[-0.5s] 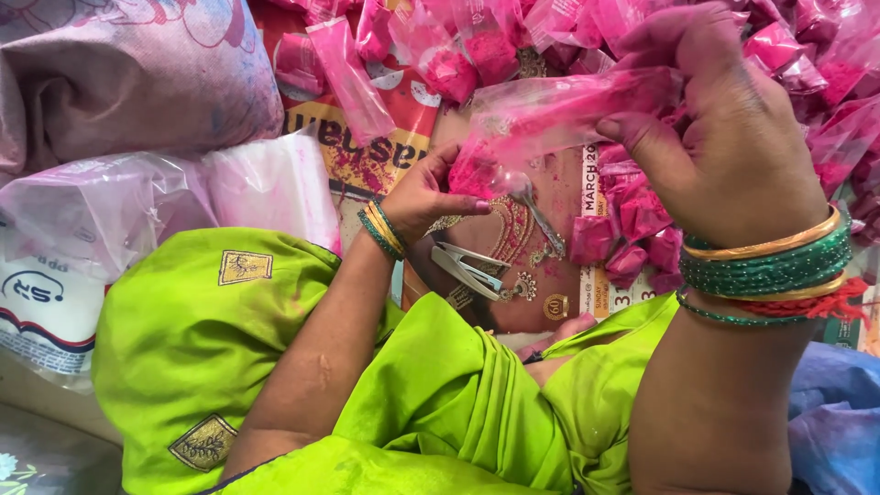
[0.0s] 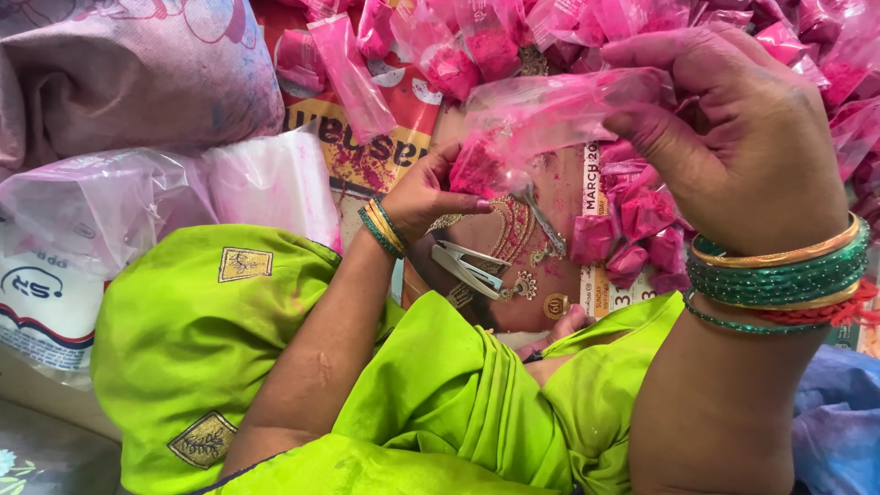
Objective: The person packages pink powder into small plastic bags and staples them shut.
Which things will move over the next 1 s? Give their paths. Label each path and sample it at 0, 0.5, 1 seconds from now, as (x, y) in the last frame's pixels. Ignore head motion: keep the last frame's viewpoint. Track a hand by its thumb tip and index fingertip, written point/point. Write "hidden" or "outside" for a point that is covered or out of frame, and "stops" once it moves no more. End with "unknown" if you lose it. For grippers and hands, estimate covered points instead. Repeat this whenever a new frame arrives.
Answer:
right hand: (610, 109)/(625, 52) (599, 104)/(607, 51) (629, 72)/(604, 38)

